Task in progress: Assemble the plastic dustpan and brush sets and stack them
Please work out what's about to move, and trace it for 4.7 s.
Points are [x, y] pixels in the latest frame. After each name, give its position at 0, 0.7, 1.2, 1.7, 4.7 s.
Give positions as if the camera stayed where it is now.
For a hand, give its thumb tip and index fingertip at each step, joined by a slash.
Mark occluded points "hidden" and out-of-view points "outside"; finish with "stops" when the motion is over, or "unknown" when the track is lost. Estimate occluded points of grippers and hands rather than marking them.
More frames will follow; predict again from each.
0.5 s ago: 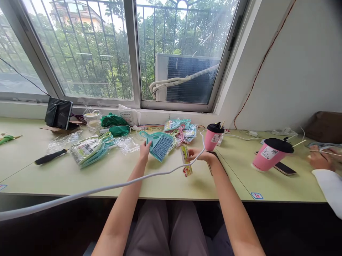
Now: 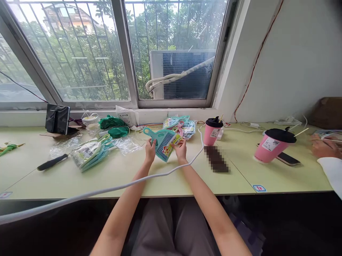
teal dustpan and brush set: [163, 142] [170, 142] [170, 143] [170, 143] [179, 142]
colorful printed label card: [171, 145] [174, 144] [176, 145] [174, 145] [184, 144]
clear plastic bag: [127, 146] [127, 146] [127, 146] [127, 146] [155, 135]
left hand: [155, 139]/[154, 140] [172, 149]/[165, 140] [171, 149]/[168, 142] [172, 150]/[164, 140] [150, 138]/[153, 138]

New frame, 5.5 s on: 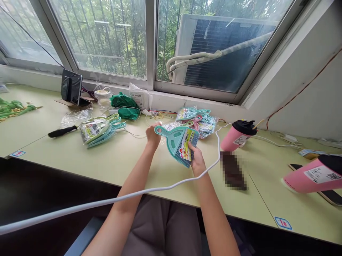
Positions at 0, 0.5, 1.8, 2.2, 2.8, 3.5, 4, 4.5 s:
teal dustpan and brush set: [179, 142] [180, 144] [189, 138] [189, 138] [195, 135] [200, 135] [184, 133] [187, 136]
colorful printed label card: [186, 144] [185, 145] [193, 142] [192, 143] [199, 142] [204, 143] [189, 141] [193, 142]
clear plastic bag: [159, 128] [160, 127] [168, 121] [177, 123] [185, 125] [189, 127] [171, 126] [175, 129]
left hand: [159, 128]/[162, 128] [157, 125]/[157, 127] [162, 121]/[151, 116] [176, 129]/[170, 120] [188, 142]/[184, 126] [188, 151]/[192, 135] [157, 124]/[173, 120] [162, 125]/[179, 122]
right hand: [187, 142]/[186, 141] [187, 144]/[189, 144] [195, 142]/[194, 141] [195, 142]/[195, 140] [200, 143]/[198, 140] [205, 143]/[204, 139] [190, 141]/[191, 140] [198, 142]/[208, 137]

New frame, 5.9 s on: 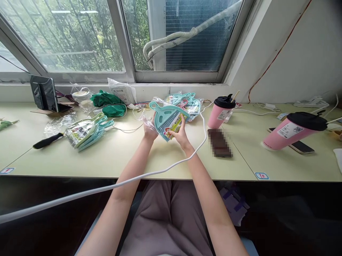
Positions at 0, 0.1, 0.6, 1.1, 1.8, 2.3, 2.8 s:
teal dustpan and brush set: [168, 119] [169, 119] [168, 119] [170, 120] [161, 124] [167, 123] [170, 125]
clear plastic bag: [155, 117] [155, 117] [155, 116] [157, 115] [153, 107] [158, 110] [160, 112]
left hand: [144, 116]/[158, 110] [144, 116]/[159, 111] [144, 114]/[160, 110] [147, 115]/[162, 111] [145, 110]/[158, 106] [150, 113]/[165, 111] [150, 114]/[161, 108]
right hand: [169, 131]/[179, 114] [169, 131]/[180, 113] [174, 124]/[176, 114] [175, 124]/[188, 116] [170, 125]/[173, 121] [179, 126]/[183, 123] [180, 127]/[181, 121]

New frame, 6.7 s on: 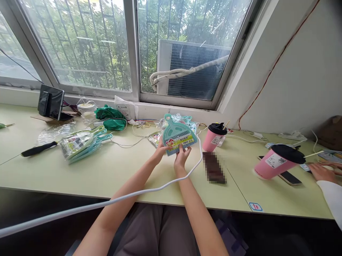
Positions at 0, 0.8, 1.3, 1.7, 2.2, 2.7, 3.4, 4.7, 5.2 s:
teal dustpan and brush set: [176, 134] [174, 134] [177, 134] [179, 135] [159, 142] [163, 141] [169, 147] stops
colorful printed label card: [179, 142] [177, 140] [180, 139] [182, 140] [166, 147] [171, 144] [175, 148] stops
clear plastic bag: [177, 131] [175, 129] [177, 131] [179, 131] [156, 139] [161, 139] [167, 147] stops
left hand: [173, 147]/[166, 130] [171, 143]/[161, 127] [173, 143]/[164, 128] [173, 143]/[168, 129] [144, 129]/[161, 127] [161, 135]/[169, 135] [154, 139]/[156, 135] [153, 135]/[150, 126] [156, 138]/[162, 139]
right hand: [181, 143]/[184, 142] [177, 141]/[176, 139] [179, 141]/[180, 136] [183, 142]/[186, 136] [167, 148]/[170, 139] [171, 145]/[176, 136] [176, 149]/[182, 138] [178, 145]/[180, 137] [178, 143]/[179, 136]

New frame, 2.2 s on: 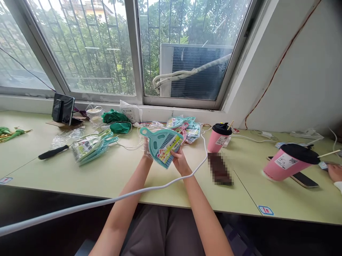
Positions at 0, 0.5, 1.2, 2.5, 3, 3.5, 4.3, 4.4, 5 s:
teal dustpan and brush set: [162, 145] [166, 144] [172, 149] [173, 147] [171, 148] [170, 148] [168, 146] [169, 145] [166, 158]
colorful printed label card: [169, 149] [174, 147] [178, 151] [178, 150] [178, 151] [177, 151] [175, 143] [175, 142] [170, 150]
clear plastic bag: [159, 142] [164, 142] [170, 150] [171, 148] [170, 149] [171, 150] [170, 146] [171, 147] [168, 156]
left hand: [147, 133]/[163, 131] [164, 138]/[172, 138] [158, 142]/[159, 138] [156, 139]/[153, 129] [159, 141]/[165, 142] [162, 143]/[164, 142] [148, 144]/[139, 140] [158, 141]/[149, 129] [162, 146]/[159, 142]
right hand: [170, 151]/[173, 142] [174, 148]/[179, 138] [179, 151]/[186, 140] [181, 147]/[183, 140] [181, 146]/[182, 139] [182, 145]/[189, 136] [181, 150]/[185, 142] [185, 151]/[185, 142] [178, 153]/[178, 149]

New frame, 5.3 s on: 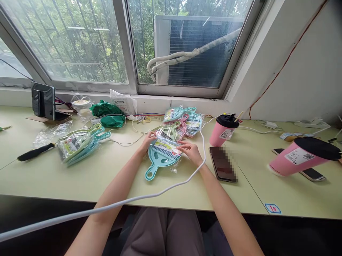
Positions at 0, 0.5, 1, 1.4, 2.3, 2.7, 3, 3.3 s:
teal dustpan and brush set: [163, 154] [165, 155] [178, 161] [171, 158] [173, 132] [176, 136] [180, 135] [183, 137]
colorful printed label card: [167, 146] [168, 148] [176, 152] [168, 152] [168, 138] hidden hidden hidden
clear plastic bag: [166, 152] [167, 153] [176, 158] [169, 155] [171, 134] [174, 138] [177, 137] [182, 138]
left hand: [159, 138]/[155, 136] [159, 139]/[157, 134] [158, 155]/[165, 150] [166, 148]/[169, 146] [162, 133]/[164, 131] [166, 136]/[150, 123] [164, 136]/[153, 124] [171, 142]/[173, 135]
right hand: [177, 148]/[177, 147] [181, 146]/[183, 139] [190, 141]/[190, 139] [198, 135]/[186, 134] [188, 135]/[188, 128] [187, 137]/[185, 130] [194, 136]/[192, 130] [193, 137]/[191, 136]

